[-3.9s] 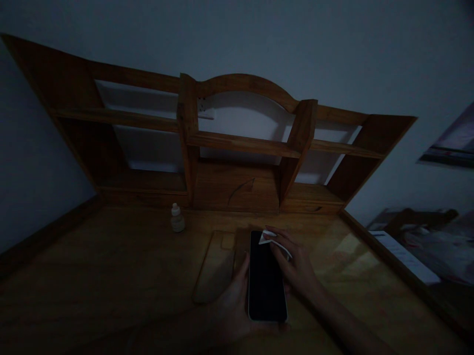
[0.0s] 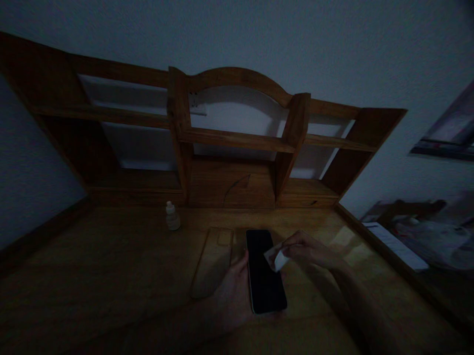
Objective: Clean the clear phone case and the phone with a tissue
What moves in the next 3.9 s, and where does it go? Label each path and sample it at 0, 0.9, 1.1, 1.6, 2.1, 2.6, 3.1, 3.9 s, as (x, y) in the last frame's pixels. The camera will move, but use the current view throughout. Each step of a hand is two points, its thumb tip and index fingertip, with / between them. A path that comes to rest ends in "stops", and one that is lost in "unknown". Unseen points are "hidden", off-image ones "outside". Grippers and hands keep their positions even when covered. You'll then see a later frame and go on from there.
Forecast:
white tissue: hidden (262, 245) (261, 246) (260, 258) (258, 265) (261, 271) (262, 271) (270, 266)
left hand: (255, 251)/(281, 263) (253, 252)/(272, 261) (250, 250)/(273, 261) (251, 251)/(272, 261) (253, 253)/(273, 260) (256, 256)/(277, 268) (260, 260)/(278, 272) (272, 280)/(275, 266)

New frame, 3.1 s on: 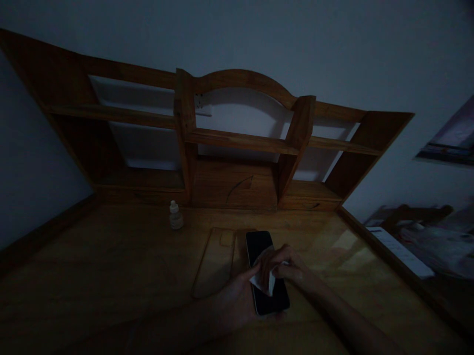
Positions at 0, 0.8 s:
left hand: (262, 262)/(280, 275) (273, 282)/(277, 269)
right hand: (271, 271)/(266, 288) (277, 263)/(275, 278)

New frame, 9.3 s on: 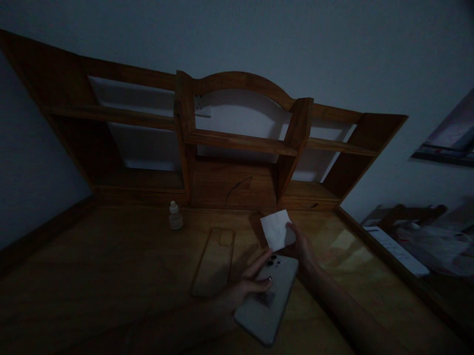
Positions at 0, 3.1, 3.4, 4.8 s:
white smartphone with black screen: (267, 295) (270, 274) (261, 270) hidden
white tissue: (277, 230) (272, 261) (268, 237) (262, 235)
left hand: (271, 284)/(272, 258) (258, 247)/(281, 254) (257, 249)/(276, 259) unknown
right hand: (289, 223)/(280, 225) (283, 252)/(279, 266) (277, 239)/(265, 241) (263, 253)/(251, 236)

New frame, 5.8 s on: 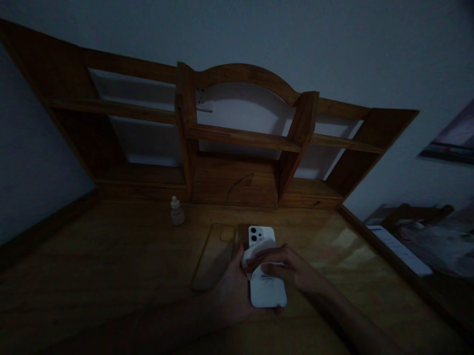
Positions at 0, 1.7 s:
white tissue: (257, 259) (267, 230)
right hand: (263, 270)/(252, 270) (275, 229)/(264, 230)

